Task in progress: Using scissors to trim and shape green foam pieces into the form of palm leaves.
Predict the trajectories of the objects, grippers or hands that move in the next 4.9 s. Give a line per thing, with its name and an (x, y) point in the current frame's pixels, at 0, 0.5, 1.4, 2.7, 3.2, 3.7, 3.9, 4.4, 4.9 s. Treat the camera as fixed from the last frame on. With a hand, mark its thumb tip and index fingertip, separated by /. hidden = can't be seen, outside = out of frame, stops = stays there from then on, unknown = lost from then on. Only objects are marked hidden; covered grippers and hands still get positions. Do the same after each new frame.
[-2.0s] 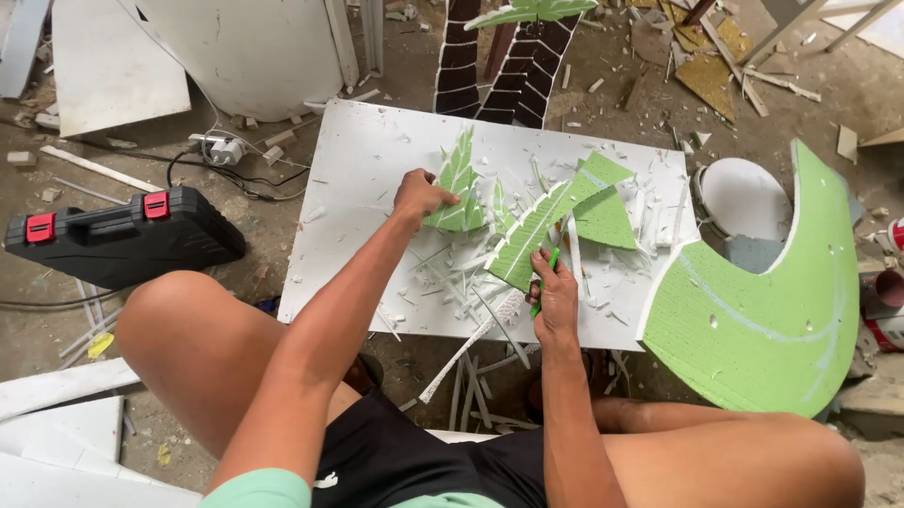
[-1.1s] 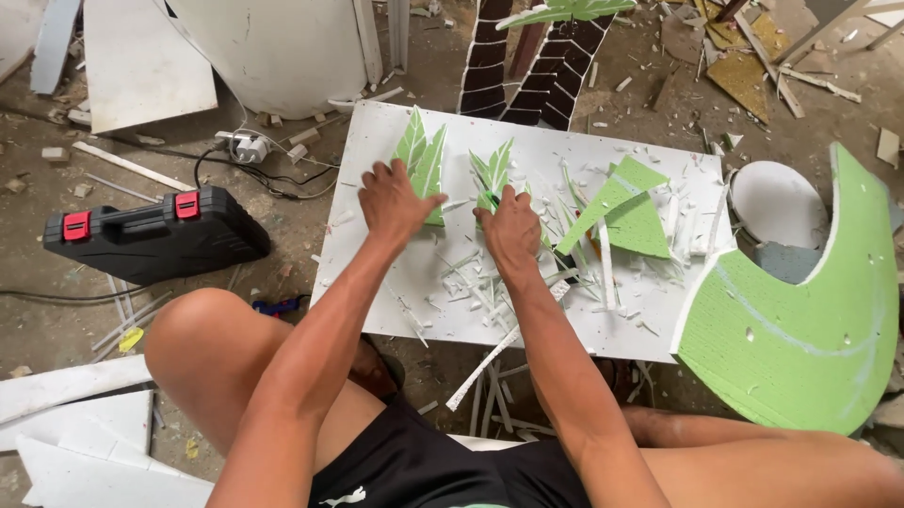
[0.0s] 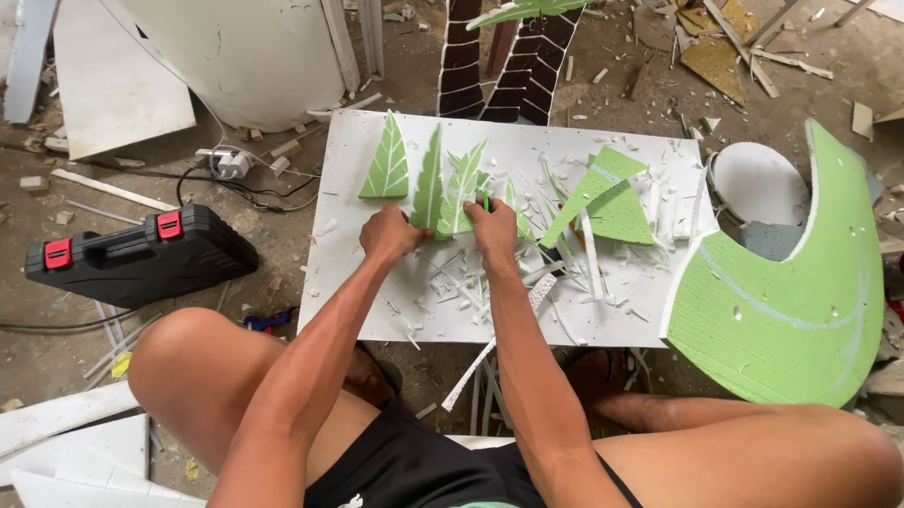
green-handled knife: (486, 200) (477, 203) (574, 212) (545, 248) (561, 261) (532, 261) (523, 231) (489, 123) (477, 148)
tapered green foam piece: (590, 189) (590, 189) (590, 186) (490, 199) (509, 219) (477, 225) (467, 234) (476, 235) (476, 239)
long notched green foam leaf: (428, 185) (403, 137) (393, 153) stops
small jagged green foam leaf: (460, 192) (458, 187) (438, 178) (439, 208) stops
left hand: (430, 235)/(409, 239) (384, 168)/(369, 157) (433, 181)/(427, 168) (499, 221)/(493, 217) (439, 169)/(434, 148) (472, 178)/(467, 161) (462, 172)/(454, 154) (469, 183)/(466, 158) (473, 180)/(468, 166)
right hand: (464, 206)/(474, 201) (458, 205)/(467, 200) (546, 211)/(567, 220) (505, 265)/(517, 238) (521, 273)/(526, 253) (496, 274)/(499, 257) (539, 248)/(532, 256) (503, 150)/(499, 119) (487, 172)/(488, 150)

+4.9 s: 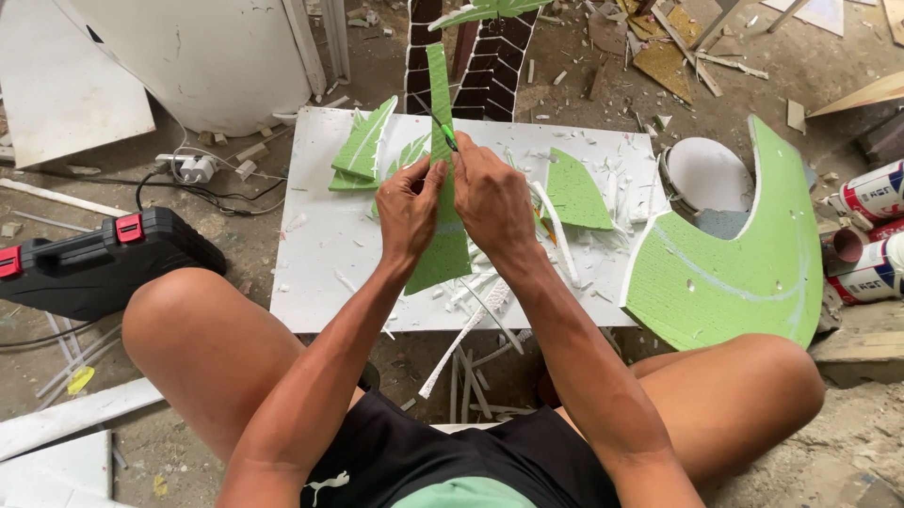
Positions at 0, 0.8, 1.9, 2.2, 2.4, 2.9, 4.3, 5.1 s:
green-handled knife: (445, 131) (447, 153) (480, 233) (491, 227) (494, 249) (503, 282) (491, 143) (481, 167)
tapered green foam piece: (446, 219) (442, 222) (448, 207) (455, 196) (459, 194) (469, 210) (475, 193) (468, 196)
left hand: (443, 163)/(437, 153) (432, 159)/(432, 159) (454, 157)/(433, 154) (463, 201)/(450, 184) (464, 204)/(453, 188) (474, 224)/(464, 209) (468, 199)/(461, 179) (465, 192)/(457, 174)
right hand: (455, 152)/(455, 134) (455, 175)/(458, 155) (484, 252)/(485, 235) (498, 242)/(498, 226) (501, 268)/(502, 250) (512, 302)/(509, 285) (493, 159)/(494, 135) (487, 188)/(487, 168)

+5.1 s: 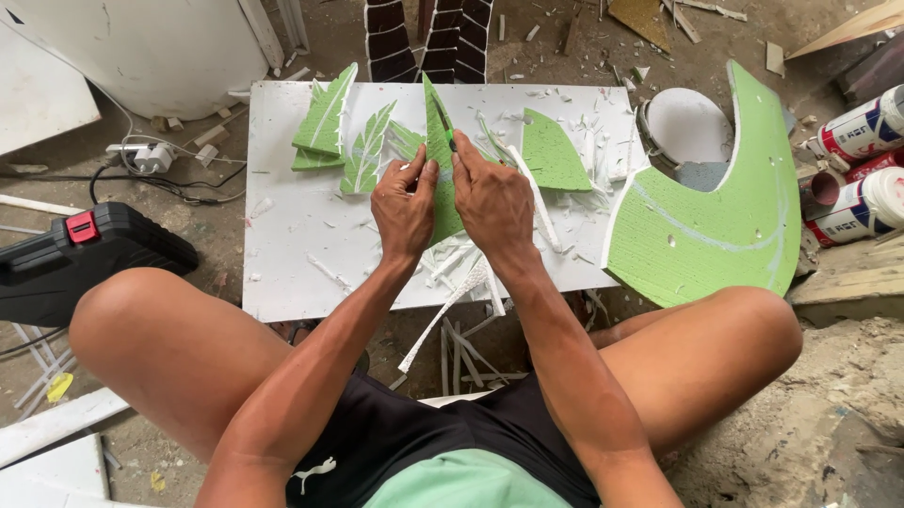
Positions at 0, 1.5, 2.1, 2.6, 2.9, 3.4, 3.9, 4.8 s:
tapered green foam piece: (439, 167) (401, 106) (400, 98) (400, 90) (397, 87) (397, 89) (398, 94) (407, 121)
left hand: (435, 163)/(426, 144) (408, 148)/(389, 122) (413, 149)/(402, 124) (416, 154)/(407, 127) (415, 155)/(408, 129) (416, 153)/(409, 129) (422, 155)/(408, 131) (409, 147)/(390, 123)
right hand: (457, 156)/(456, 135) (416, 142)/(413, 94) (414, 141)/(414, 90) (409, 128)/(408, 87) (408, 129)/(409, 83) (402, 127)/(411, 84) (403, 134)/(408, 93) (424, 174)/(416, 135)

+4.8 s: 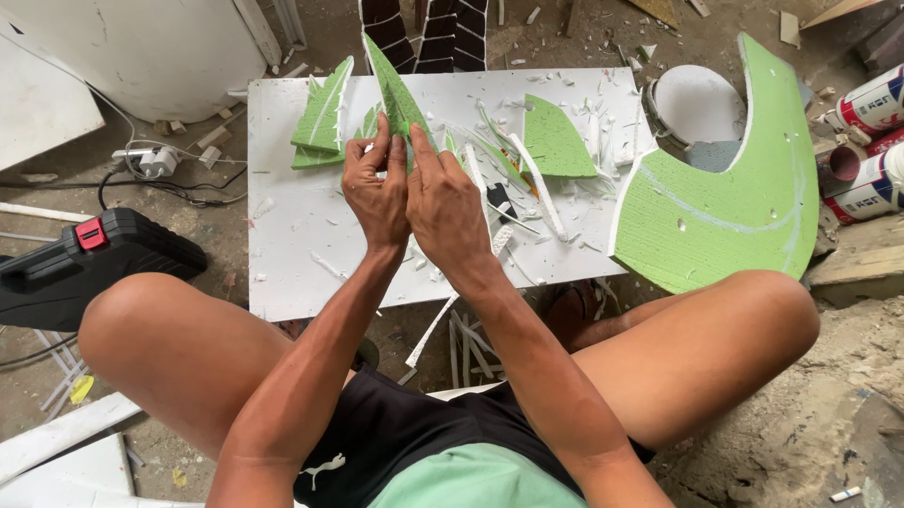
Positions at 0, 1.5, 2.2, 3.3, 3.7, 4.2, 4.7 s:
green-handled knife: hidden (428, 208) (493, 125) (441, 76) (437, 99) (467, 174) (481, 148)
tapered green foam piece: (400, 113) (397, 133) (430, 147) (439, 148) (430, 142) (406, 119) (374, 111)
left hand: (403, 140)/(383, 116) (379, 126)/(366, 99) (415, 140)/(410, 113) (425, 147)/(421, 120) (413, 136)/(405, 109) (386, 111)/(380, 91) (362, 90)/(354, 78)
right hand: (418, 167)/(408, 127) (430, 254)/(435, 206) (503, 153)/(501, 127) (453, 96)/(455, 72) (449, 119)/(451, 95) (426, 186)/(448, 179) (481, 177)/(479, 149)

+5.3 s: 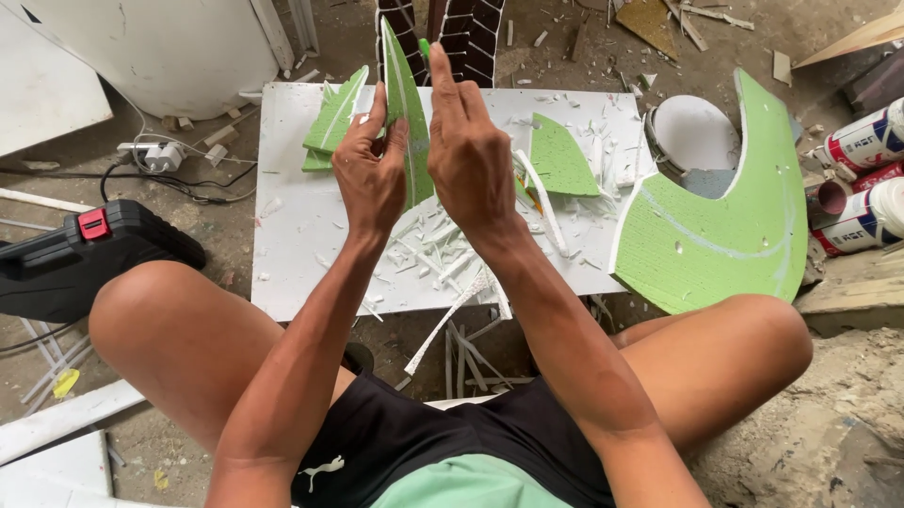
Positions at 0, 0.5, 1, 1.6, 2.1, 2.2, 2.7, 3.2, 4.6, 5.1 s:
green-handled knife: (424, 48) hidden hidden (422, 105) (428, 133) (427, 128) (430, 133) (430, 150) (445, 76) (439, 98)
tapered green foam piece: (407, 127) (403, 113) (402, 113) (407, 125) (408, 124) (409, 124) (409, 123) (408, 121) (431, 140) (429, 142)
left hand: (404, 126)/(386, 91) (404, 129)/(388, 93) (404, 129)/(390, 94) (401, 125)/(388, 95) (398, 124)/(385, 91) (399, 124)/(385, 91) (400, 126)/(386, 91) (403, 129)/(386, 92) (421, 144)/(415, 115) (422, 144)/(417, 117)
right hand: (438, 104)/(438, 51) (420, 113)/(419, 55) (421, 126)/(422, 71) (431, 154)/(432, 105) (433, 177)/(437, 133) (435, 175)/(436, 130) (433, 181)/(437, 135) (433, 198)/(437, 156) (455, 104)/(462, 74) (449, 125)/(454, 94)

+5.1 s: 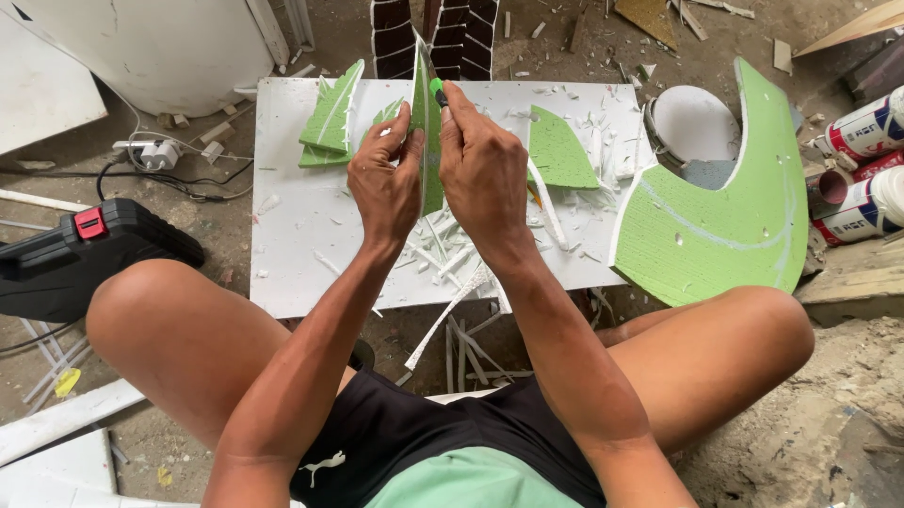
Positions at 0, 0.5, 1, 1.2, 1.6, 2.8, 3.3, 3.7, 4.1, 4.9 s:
green-handled knife: (436, 89) (439, 113) (434, 143) (436, 126) (434, 141) (468, 156) (490, 149) (530, 117) (486, 101) (472, 137)
tapered green foam piece: (427, 134) (428, 135) (420, 127) (423, 123) (425, 126) (432, 164) (439, 164) (472, 124) (468, 116) (462, 108)
left hand: (419, 136)/(414, 109) (417, 130)/(408, 101) (416, 131)/(400, 100) (424, 137)/(396, 101) (429, 135)/(358, 81) (415, 122)/(409, 105) (414, 118)/(409, 103) (460, 168)/(449, 147) (455, 166)/(443, 144) (453, 162)/(438, 142)
right hand: (447, 117)/(452, 84) (451, 134)/(448, 110) (445, 174)/(448, 139) (445, 155)/(450, 122) (446, 169)/(448, 138) (450, 172)/(467, 168) (466, 160)/(487, 140) (527, 138)/(532, 120) (499, 124)/(496, 99) (485, 159)/(480, 140)

